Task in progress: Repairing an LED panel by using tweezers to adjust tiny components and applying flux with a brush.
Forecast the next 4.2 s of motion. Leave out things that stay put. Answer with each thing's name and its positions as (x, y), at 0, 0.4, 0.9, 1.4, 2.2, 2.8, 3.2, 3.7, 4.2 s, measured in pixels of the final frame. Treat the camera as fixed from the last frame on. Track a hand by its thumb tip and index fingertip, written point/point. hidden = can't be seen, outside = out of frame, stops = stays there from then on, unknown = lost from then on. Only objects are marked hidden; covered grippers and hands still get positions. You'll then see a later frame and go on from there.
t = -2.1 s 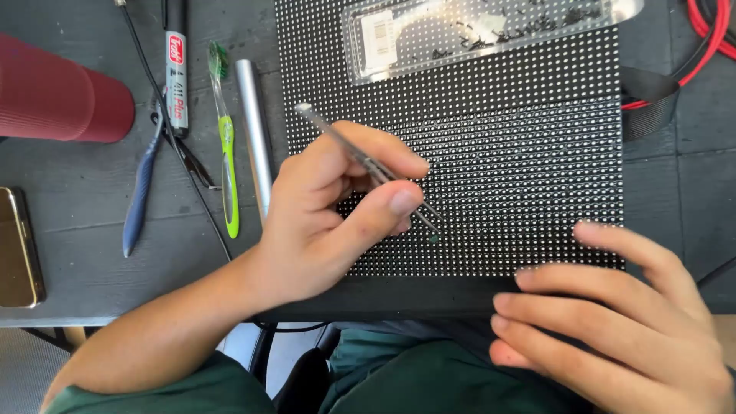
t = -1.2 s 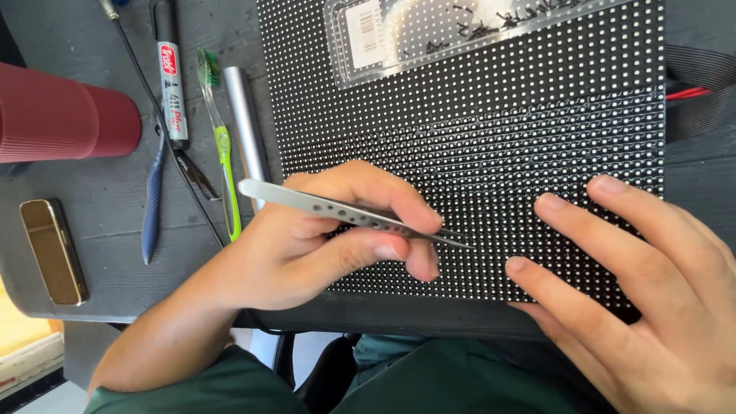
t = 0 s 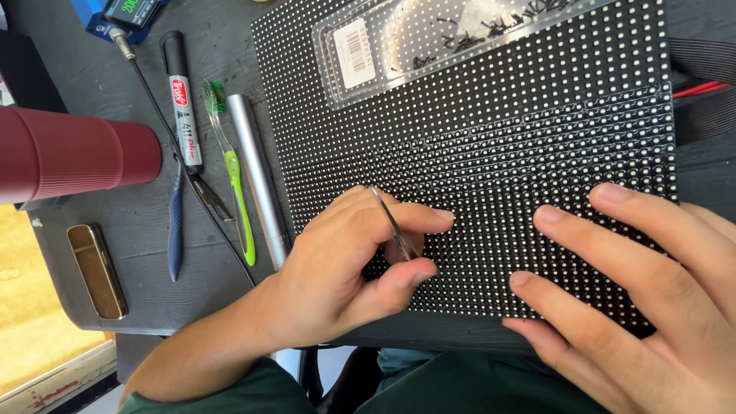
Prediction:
metal tweezers: (394, 228) (395, 229) (398, 243) (375, 249) (383, 253) stops
left hand: (426, 272)/(442, 223) (427, 274)/(443, 224) (426, 285)/(443, 235) (419, 278)/(412, 253) (425, 278)/(412, 260) stops
right hand: (518, 310)/(520, 273) (517, 312)/(519, 272) (514, 329)/(515, 286) (512, 320)/(514, 276) (512, 310)/(514, 276) stops

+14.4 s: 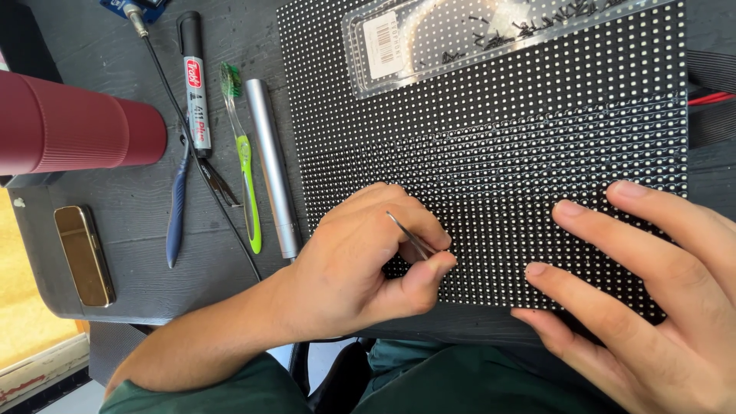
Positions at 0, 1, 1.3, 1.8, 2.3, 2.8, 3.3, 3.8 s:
left hand: (451, 257)/(439, 246) (455, 263)/(438, 250) (452, 264)/(437, 243) (452, 264)/(436, 245) (449, 264)/(428, 253) (453, 269)/(436, 261) (453, 269)/(441, 258) (455, 274)/(444, 257)

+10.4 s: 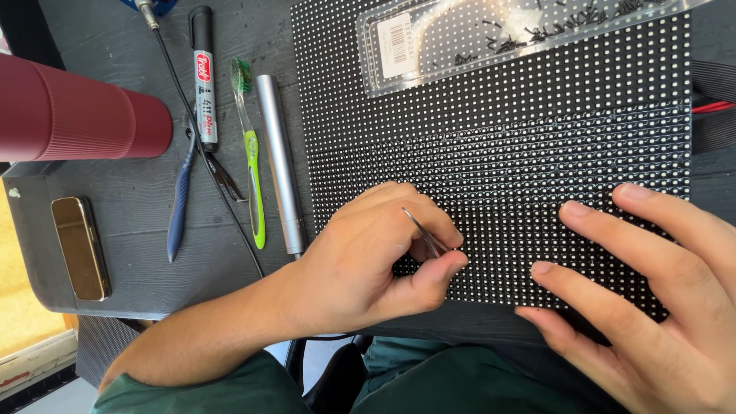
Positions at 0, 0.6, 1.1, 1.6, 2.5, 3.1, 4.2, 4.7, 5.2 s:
metal tweezers: (425, 233) (428, 235) (430, 236) (428, 236) (426, 233) (429, 235) (430, 235) (429, 231) (431, 368)
left hand: (464, 260)/(448, 244) (463, 260)/(447, 249) (463, 261)/(451, 249) (464, 263)/(449, 250) (464, 261)/(444, 248) (465, 263)/(449, 249) (466, 263)/(454, 243) (466, 259)/(450, 245) (485, 394)/(488, 359)
right hand: (532, 298)/(543, 261) (533, 300)/(545, 262) (533, 300)/(544, 262) (533, 301)/(545, 261) (533, 301)/(544, 263) (532, 301)/(545, 261) (533, 300)/(545, 263) (534, 301)/(546, 263) (526, 339)/(550, 281)

